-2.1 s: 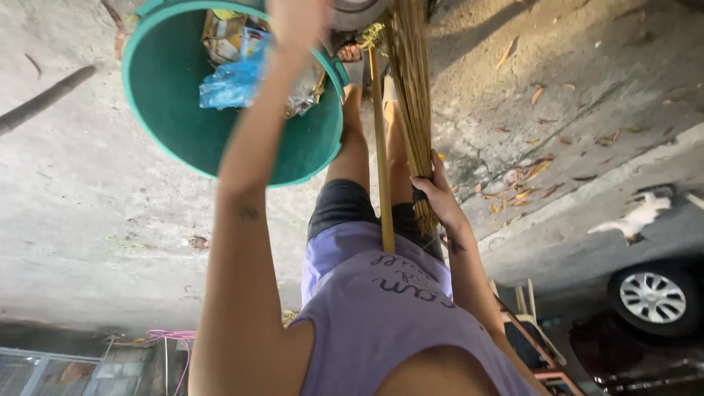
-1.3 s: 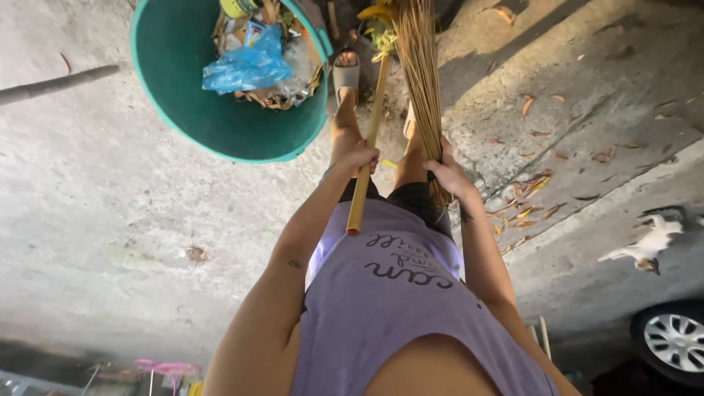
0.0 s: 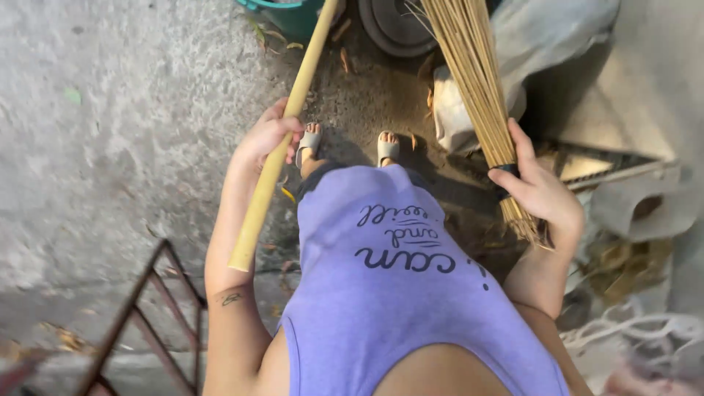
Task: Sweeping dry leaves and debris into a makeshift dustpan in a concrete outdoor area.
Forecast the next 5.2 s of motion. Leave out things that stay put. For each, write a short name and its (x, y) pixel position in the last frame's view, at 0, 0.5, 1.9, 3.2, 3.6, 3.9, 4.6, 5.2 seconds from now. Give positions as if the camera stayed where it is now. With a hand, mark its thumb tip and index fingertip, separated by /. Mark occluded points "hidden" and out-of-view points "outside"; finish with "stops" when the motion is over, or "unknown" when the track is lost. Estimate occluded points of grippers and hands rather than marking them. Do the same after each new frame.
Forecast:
stick broom: (475, 82) (419, 22) (479, 125) (351, 174) (354, 170) (352, 194) (353, 253) (399, 128)
black dustpan with long bamboo handle: (306, 72) (282, 88) (262, 40) (416, 33) (406, 125) (392, 147) (405, 192) (409, 202)
left hand: (299, 123)/(302, 97) (288, 83)/(259, 63) (264, 87)/(229, 32) outside (333, 44)/(339, 56) (335, 71)/(337, 81) (373, 124)/(370, 134) (389, 182)/(387, 179)
right hand: (495, 171)/(515, 118) (451, 63)/(442, 19) (489, 158)/(489, 120) (339, 171)/(344, 179) (310, 184)/(321, 185) (322, 197)/(325, 202) (332, 248)/(332, 250) (340, 142)/(342, 141)

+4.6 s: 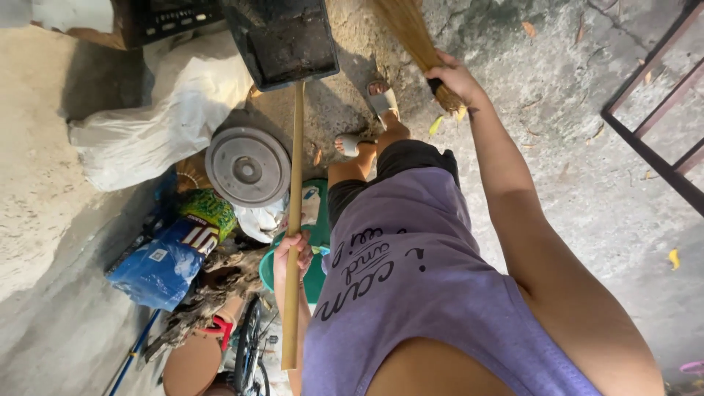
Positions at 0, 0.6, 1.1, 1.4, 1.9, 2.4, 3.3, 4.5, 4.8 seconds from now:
stick broom: (411, 33) (275, 138) (319, 121) (309, 117) (370, 71) (335, 16) outside outside outside
black dustpan with long bamboo handle: (298, 126) (304, 109) (258, 135) (247, 116) (268, 66) (269, 19) outside outside outside
left hand: (296, 236)/(302, 213) (309, 142)/(311, 133) (254, 160)/(263, 145) (245, 139)/(255, 122) (247, 119)/(261, 106) (252, 100)/(268, 80) (277, 66)/(298, 50) (235, 38)/(244, 24) (244, 26)/(251, 1)
right hand: (423, 77)/(431, 54) (334, 173)/(333, 160) (327, 156)/(338, 132) (329, 171)/(340, 145) (376, 124)/(387, 99) (357, 77)/(363, 50) (476, 57)/(481, 39) (291, 69)/(307, 36) (266, 73)/(274, 44)

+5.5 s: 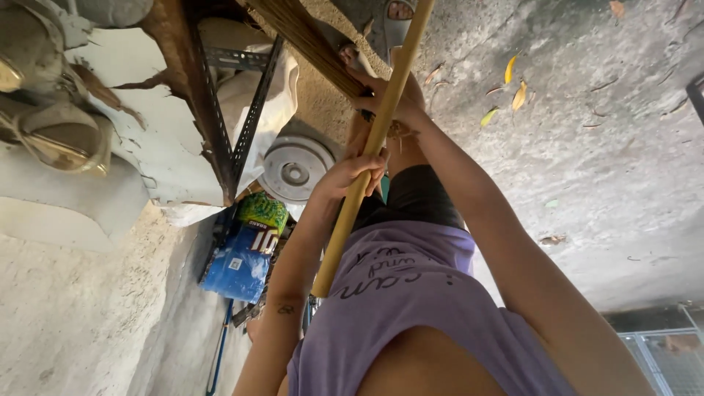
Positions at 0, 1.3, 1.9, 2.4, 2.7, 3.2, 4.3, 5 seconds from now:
stick broom: (313, 46) (298, 22) (254, 28) (348, 19) (332, 30) (445, 45) outside outside
black dustpan with long bamboo handle: (403, 66) (401, 60) (412, 55) (389, 50) (404, 56) (385, 42) (350, 44) (335, 40)
left hand: (382, 161)/(383, 116) (374, 172)/(368, 126) (376, 172)/(381, 127) (361, 184)/(359, 138) (365, 191)/(365, 142) (355, 188)/(357, 142) (340, 144)/(340, 149) (338, 115)/(337, 115)
right hand: (347, 103)/(345, 66) (318, 68)/(322, 37) (321, 100)/(317, 72) (376, 115)/(381, 85) (384, 143)/(389, 110) (443, 147)/(459, 111) (428, 85)/(451, 35) (348, 37)/outside

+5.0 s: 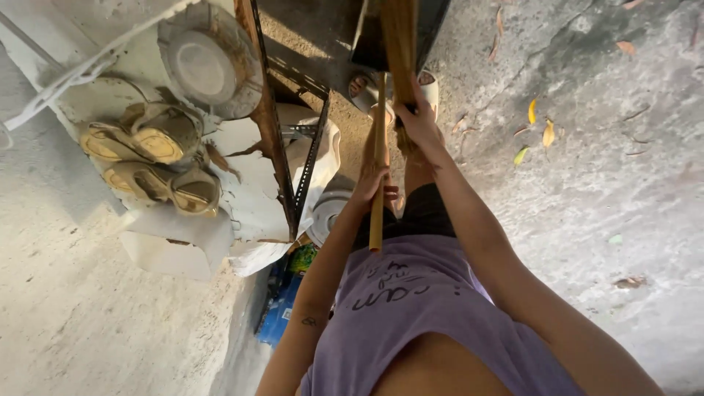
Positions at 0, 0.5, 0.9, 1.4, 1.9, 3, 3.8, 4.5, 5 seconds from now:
stick broom: (399, 49) (298, 46) (444, 19) (380, 31) outside (582, 29) outside outside outside
black dustpan with long bamboo handle: (381, 110) (376, 99) (376, 97) (399, 112) (425, 106) (415, 79) (423, 74) (435, 15) outside
left hand: (387, 169)/(385, 169) (369, 206)/(359, 192) (373, 191)/(372, 188) (393, 201)/(391, 201) (398, 186)/(396, 193) (407, 140)/(405, 147) (413, 142)/(411, 144) (419, 118)/(416, 124) (368, 83)/(365, 94)
right hand: (393, 106)/(408, 73) (326, 102)/(333, 69) (428, 93)/(447, 60) (410, 89)/(416, 63) (564, 49)/(567, 20) (625, 71)/(610, 65) outside outside outside

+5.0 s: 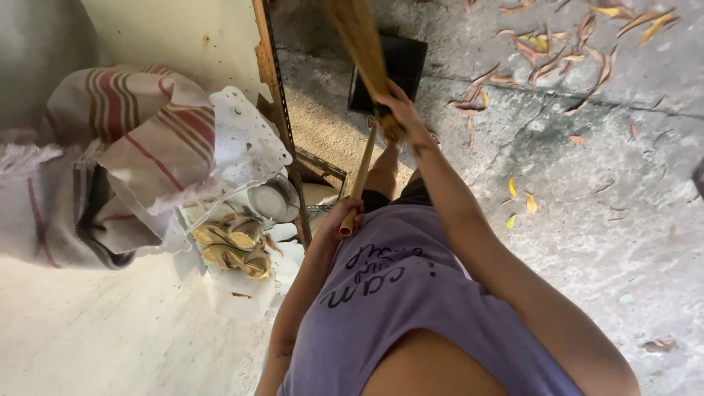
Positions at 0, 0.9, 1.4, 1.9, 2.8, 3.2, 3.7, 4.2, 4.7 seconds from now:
stick broom: (364, 49) (295, 20) outside outside outside outside outside outside outside
black dustpan with long bamboo handle: (372, 132) (360, 97) (363, 51) (371, 61) (404, 33) (417, 24) (385, 43) (381, 57) (383, 61)
left hand: (361, 201)/(360, 206) (360, 168)/(361, 168) (375, 150)/(376, 146) (379, 149)/(379, 147) (394, 140)/(393, 140) (402, 139)/(397, 130) (401, 143)/(393, 134) (390, 152)/(390, 151) (383, 159)/(379, 160)
right hand: (381, 98)/(388, 82) (305, 45)/(310, 40) (373, 43)/(371, 41) (343, 8)/(343, 6) (425, 32)/(424, 29) (376, 51)/(380, 39) (402, 44)/(401, 33) (451, 26)/(454, 16) (437, 0)/outside

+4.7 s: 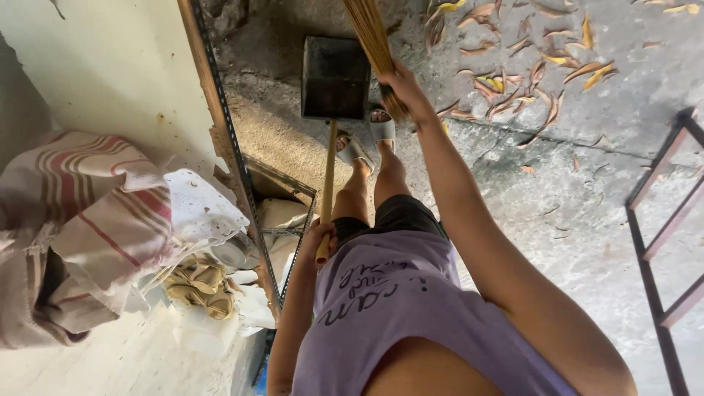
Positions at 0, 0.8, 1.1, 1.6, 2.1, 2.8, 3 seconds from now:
stick broom: (372, 42) (409, 105) (392, 100) (426, 135) (473, 169) (462, 244) (474, 268)
black dustpan with long bamboo handle: (332, 132) (324, 166) (316, 176) (311, 166) (333, 170) (348, 245) (354, 260)
left hand: (331, 223)/(329, 222) (310, 235)/(310, 240) (302, 244)/(302, 247) (294, 229)/(294, 235) (302, 233)/(301, 235) (327, 280)/(326, 282) (335, 290)/(334, 293)
right hand: (384, 75)/(383, 65) (421, 146)/(418, 140) (399, 126)/(397, 130) (442, 164)/(435, 161) (475, 190)/(474, 175) (468, 265)/(468, 259) (471, 279)/(472, 264)

